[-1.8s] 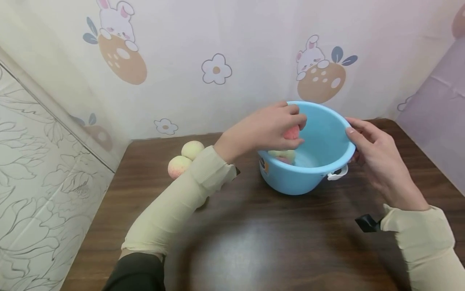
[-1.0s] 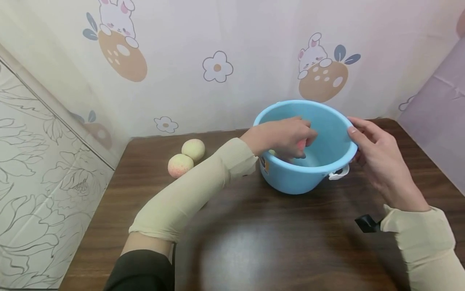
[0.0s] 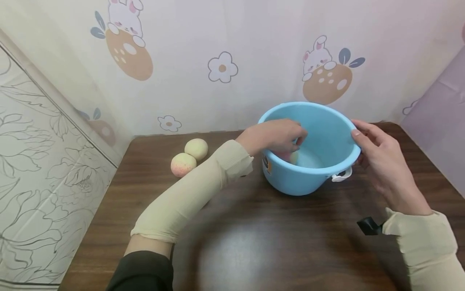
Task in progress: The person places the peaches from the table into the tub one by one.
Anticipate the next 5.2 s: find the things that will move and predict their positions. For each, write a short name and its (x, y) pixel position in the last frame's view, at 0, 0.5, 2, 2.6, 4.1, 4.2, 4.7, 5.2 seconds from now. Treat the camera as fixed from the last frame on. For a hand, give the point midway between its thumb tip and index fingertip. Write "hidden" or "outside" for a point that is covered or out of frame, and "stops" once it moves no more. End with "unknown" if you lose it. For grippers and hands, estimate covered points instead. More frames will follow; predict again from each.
pale yellow and pink peach: hidden hidden (217, 170) (218, 171) (227, 162) (226, 161) (231, 155) (234, 150)
left hand: (306, 148) (296, 138) (234, 161) (235, 161) (244, 165) (244, 164) (249, 158) (251, 149)

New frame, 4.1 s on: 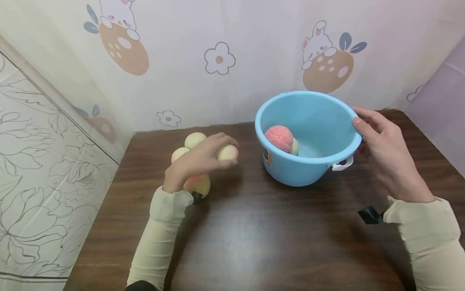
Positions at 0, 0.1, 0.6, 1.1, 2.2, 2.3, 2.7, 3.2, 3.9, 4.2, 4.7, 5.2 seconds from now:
pale yellow and pink peach: (226, 155) (226, 153) (230, 148) (233, 142) (260, 133) (264, 132) (285, 129) (306, 131) (316, 144) (316, 148) stops
left hand: (244, 157) (244, 156) (248, 150) (250, 141) (276, 129) (280, 129) (300, 127) (325, 133) (336, 150) (334, 151) (330, 157) (332, 151)

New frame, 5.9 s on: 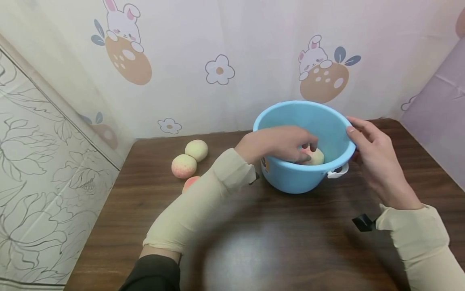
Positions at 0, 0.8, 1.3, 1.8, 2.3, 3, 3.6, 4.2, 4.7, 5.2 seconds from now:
left hand: (320, 156) (302, 145) (291, 143) (280, 143) (274, 146) (258, 150) (245, 159) (227, 169) (216, 176) (207, 187)

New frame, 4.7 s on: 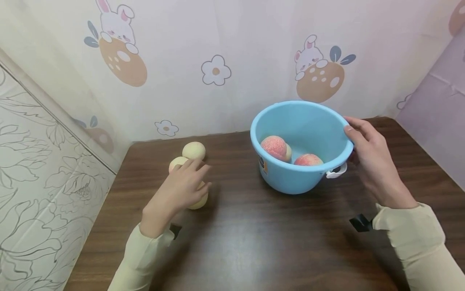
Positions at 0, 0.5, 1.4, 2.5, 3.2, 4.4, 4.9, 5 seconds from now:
golden yellow and red peach: (195, 196) (195, 196) (195, 194) (196, 194) (201, 191) (215, 165) (227, 158) (230, 154)
left hand: (215, 179) (207, 190) (211, 190) (212, 192) (213, 192) (228, 171) (239, 158) (243, 156)
right hand: (354, 122) (354, 122) (353, 125) (357, 131) stops

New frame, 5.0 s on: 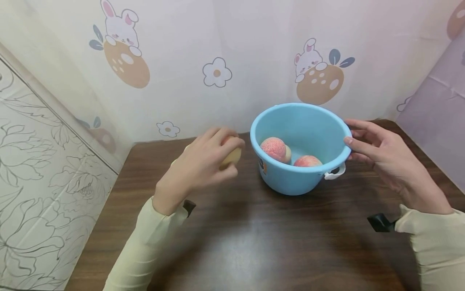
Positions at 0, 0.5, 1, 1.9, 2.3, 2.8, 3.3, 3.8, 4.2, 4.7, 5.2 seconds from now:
golden yellow and red peach: (228, 154) (243, 146) (258, 140) (282, 128) (291, 129) (301, 132) (306, 139) (306, 144) (307, 147) stops
left hand: (242, 157) (260, 149) (274, 143) (299, 134) (308, 134) (319, 138) (325, 144) (327, 150) (330, 154) (328, 152) (316, 146)

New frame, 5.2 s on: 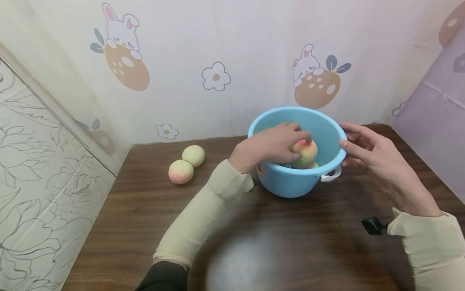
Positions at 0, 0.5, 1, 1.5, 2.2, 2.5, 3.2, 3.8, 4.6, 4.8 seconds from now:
left hand: (314, 149) (301, 149) (292, 147) (274, 142) (254, 141) (251, 144) (228, 155) (203, 156) (194, 164) (193, 166)

